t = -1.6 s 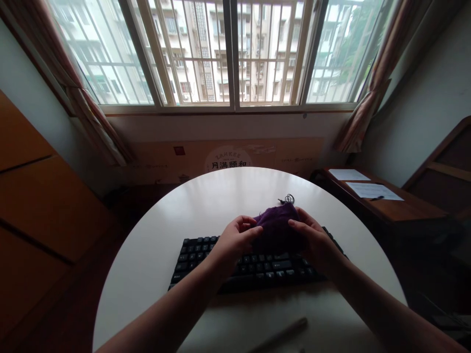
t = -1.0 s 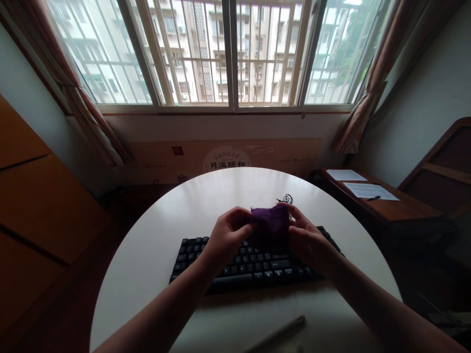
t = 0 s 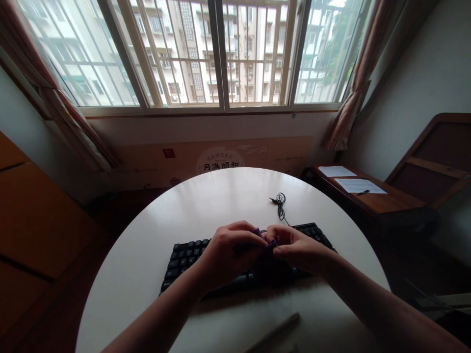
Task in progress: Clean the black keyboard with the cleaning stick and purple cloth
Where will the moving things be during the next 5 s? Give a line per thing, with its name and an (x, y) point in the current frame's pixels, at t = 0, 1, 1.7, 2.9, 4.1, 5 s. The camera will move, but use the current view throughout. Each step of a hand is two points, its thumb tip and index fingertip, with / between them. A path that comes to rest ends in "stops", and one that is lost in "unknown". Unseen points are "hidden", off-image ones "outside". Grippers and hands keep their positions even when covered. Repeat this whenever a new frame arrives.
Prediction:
left hand: (262, 249)/(271, 249) (258, 238)/(256, 247) (266, 250)/(260, 246) (250, 238)/(254, 239) (264, 241)/(262, 235) (248, 223)/(246, 234)
right hand: (274, 255)/(271, 247) (270, 252)/(269, 242) (269, 246)/(272, 245) (279, 232)/(281, 228) (282, 220)/(289, 224) (283, 223)/(286, 218)

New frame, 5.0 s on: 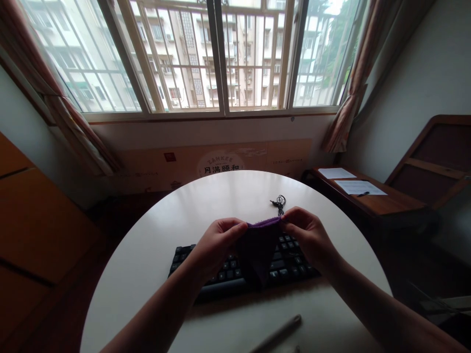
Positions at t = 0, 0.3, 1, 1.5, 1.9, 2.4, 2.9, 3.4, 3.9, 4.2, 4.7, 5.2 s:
purple cloth: (260, 249) (260, 249) (231, 224) (163, 268) (166, 272) (155, 272) (134, 255) (149, 246) (158, 271) (159, 266) (156, 265) (131, 300)
left hand: (249, 225)/(248, 236) (249, 223)/(247, 232) (225, 216)/(223, 214) (176, 257)/(175, 253) (182, 259)/(186, 254) (170, 250)/(170, 248) (145, 231)/(147, 228) (154, 253)/(163, 238) (158, 253)/(147, 263) (157, 255)/(151, 258) (142, 254)/(145, 240) (132, 272)/(146, 263)
right hand: (283, 225)/(286, 220) (280, 230)/(282, 225) (283, 226)/(281, 218) (283, 224)/(281, 221) (282, 223)/(281, 219) (307, 208)/(306, 204) (303, 215)/(302, 211) (303, 217)/(301, 213) (301, 219)/(299, 215) (300, 219)/(298, 216) (301, 219)/(299, 216) (304, 216)/(302, 213)

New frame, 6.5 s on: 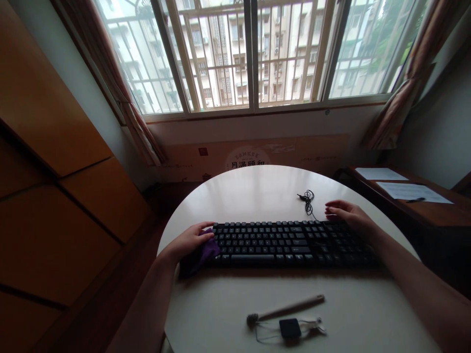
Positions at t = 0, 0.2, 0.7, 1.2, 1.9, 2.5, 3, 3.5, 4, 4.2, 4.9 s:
purple cloth: (201, 252) (202, 253) (203, 252) (195, 259) (207, 258) (208, 258) (202, 263) (200, 265) (204, 264) (200, 264) (198, 246)
left hand: (216, 235)/(220, 226) (219, 235)/(220, 226) (216, 230)/(216, 225) (200, 248)/(204, 236) (220, 240)/(209, 252) (220, 242)/(207, 254) (219, 242)/(206, 254) (216, 248)/(211, 255) (220, 252)/(209, 256) (217, 248)/(207, 257) (212, 234)/(211, 237)

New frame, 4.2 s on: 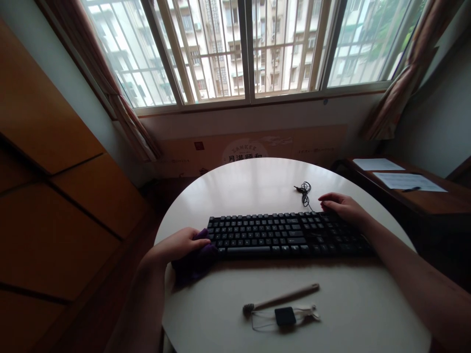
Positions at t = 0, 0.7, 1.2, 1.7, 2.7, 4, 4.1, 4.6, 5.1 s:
purple cloth: (196, 258) (192, 240) (200, 230) (202, 229) (206, 233) (227, 207) (225, 207) (234, 200) (232, 198)
left hand: (212, 242)/(203, 251) (207, 229)/(206, 231) (211, 224)/(212, 217) (212, 220)/(214, 212) (214, 227)/(216, 227) (230, 195)/(227, 196) (229, 194)/(227, 196) (217, 185)/(227, 185) (222, 194)/(224, 193)
right hand: (321, 204)/(319, 201) (321, 203)/(318, 201) (320, 202)/(317, 202) (320, 203)/(318, 203) (320, 204)/(318, 203) (243, 212)/(239, 211) (230, 213)/(228, 209) (231, 199)/(231, 199) (243, 191)/(244, 178)

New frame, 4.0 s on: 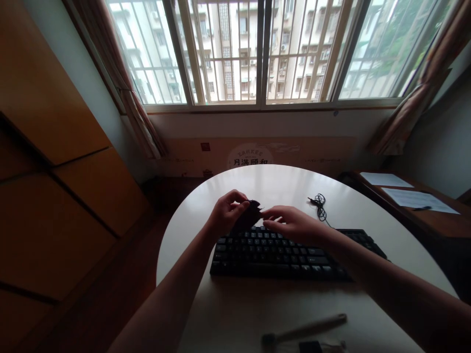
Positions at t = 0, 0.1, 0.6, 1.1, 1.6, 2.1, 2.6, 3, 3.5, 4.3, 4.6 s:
purple cloth: (247, 217) (244, 216) (252, 209) (249, 206) (253, 213) (255, 205) (233, 231) (231, 231) (232, 231) (237, 231) (236, 232)
left hand: (251, 203)/(245, 204) (250, 202)/(245, 203) (236, 191)/(244, 191) (241, 201)/(242, 200) (241, 200)/(245, 190) (237, 198)/(234, 191) (224, 202)/(225, 200) (229, 207)/(231, 207) (231, 208)/(232, 208) (235, 210)/(237, 211) (235, 212)/(237, 212)
right hand: (264, 224)/(257, 221) (249, 222)/(245, 218) (250, 207)/(249, 207) (260, 199)/(261, 185) (249, 206)/(243, 204) (263, 192)/(255, 194) (242, 241)/(231, 238) (243, 238)/(232, 235) (243, 241)/(228, 234) (249, 243)/(239, 239) (249, 243)/(240, 241)

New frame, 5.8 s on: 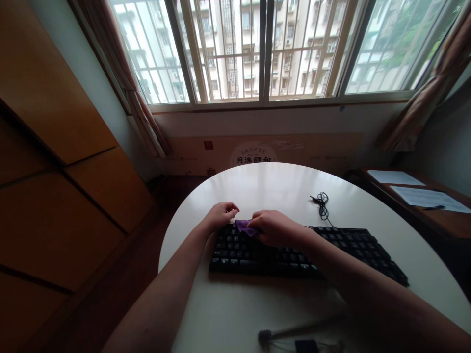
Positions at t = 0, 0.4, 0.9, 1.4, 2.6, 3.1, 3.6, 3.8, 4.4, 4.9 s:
purple cloth: (248, 229) (247, 237) (245, 236) (244, 236) (264, 234) (274, 237) (272, 245) (271, 247) (270, 250) (271, 251)
left hand: (237, 212)/(239, 213) (238, 213)/(240, 214) (238, 214)/(240, 216) (238, 214)/(240, 215) (239, 215)/(242, 215) (246, 222)/(247, 221) (247, 225)/(248, 223) (247, 232)/(250, 228) stops
right hand: (254, 236)/(251, 236) (248, 231)/(249, 235) (248, 231)/(248, 235) (249, 235)/(251, 242) (267, 243)/(257, 234) (271, 224)/(263, 226) (266, 237)/(250, 236) (259, 238)/(251, 238) (256, 232)/(253, 230) (254, 232)/(252, 231)

